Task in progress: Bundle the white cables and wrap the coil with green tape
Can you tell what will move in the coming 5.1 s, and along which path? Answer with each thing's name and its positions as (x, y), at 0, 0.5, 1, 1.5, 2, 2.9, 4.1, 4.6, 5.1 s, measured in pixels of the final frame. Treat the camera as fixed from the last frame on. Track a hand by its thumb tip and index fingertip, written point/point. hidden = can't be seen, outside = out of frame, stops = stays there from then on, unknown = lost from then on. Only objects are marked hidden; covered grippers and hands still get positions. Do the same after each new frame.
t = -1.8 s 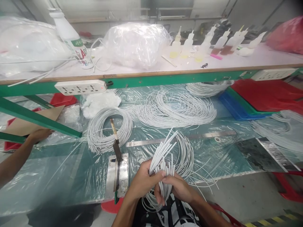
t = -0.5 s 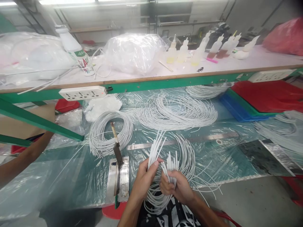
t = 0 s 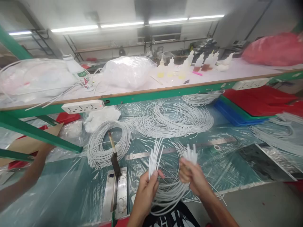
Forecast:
bundle of white cables: (171, 186) (183, 179) (188, 182) (190, 180) (191, 173) (189, 172) (187, 177) (182, 181) (177, 184)
left hand: (157, 170)/(162, 178) (174, 174)/(176, 183) (176, 173)/(177, 176) (182, 173)/(180, 170) (173, 165)/(174, 171) (174, 169)/(178, 178) (172, 172)/(173, 177) (181, 184)/(177, 188) unknown
right hand: (183, 157)/(183, 165) (179, 159)/(181, 170) (181, 170)/(181, 178) (182, 167)/(181, 174) (188, 154)/(185, 161) (185, 153)/(182, 162) (181, 158)/(180, 165) (178, 162)/(175, 167) (177, 155)/(176, 165)

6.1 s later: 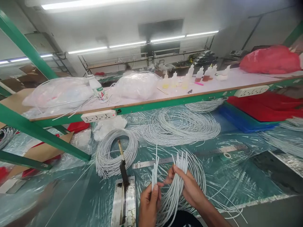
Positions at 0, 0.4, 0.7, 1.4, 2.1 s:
bundle of white cables: (175, 188) (175, 184) (174, 185) (177, 188) (181, 192)
left hand: (157, 184)/(162, 189) (164, 183)/(169, 190) (164, 182)/(169, 193) (165, 182)/(172, 190) (158, 177)/(163, 184)
right hand: (173, 165)/(170, 174) (168, 166)/(171, 174) (168, 166)/(173, 176) (173, 172)/(174, 177) (175, 169)/(176, 176)

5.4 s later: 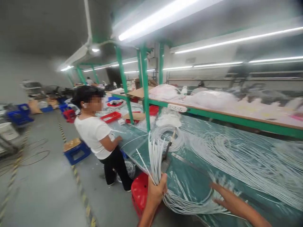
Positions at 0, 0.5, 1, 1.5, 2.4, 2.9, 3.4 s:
bundle of white cables: (167, 192) (199, 190) (214, 183) (237, 185) (252, 179) (231, 160) (220, 150)
left hand: (167, 174)/(163, 179) (195, 203)/(189, 189) (214, 202)/(203, 183) (240, 202)/(221, 185) (266, 192)/(248, 193) unknown
right hand: (212, 188)/(207, 184) (188, 150)/(176, 153) (215, 168)/(206, 149) (242, 160)/(228, 155) (246, 156)/(239, 155) (249, 175)/(246, 178) (207, 142)/(207, 140)

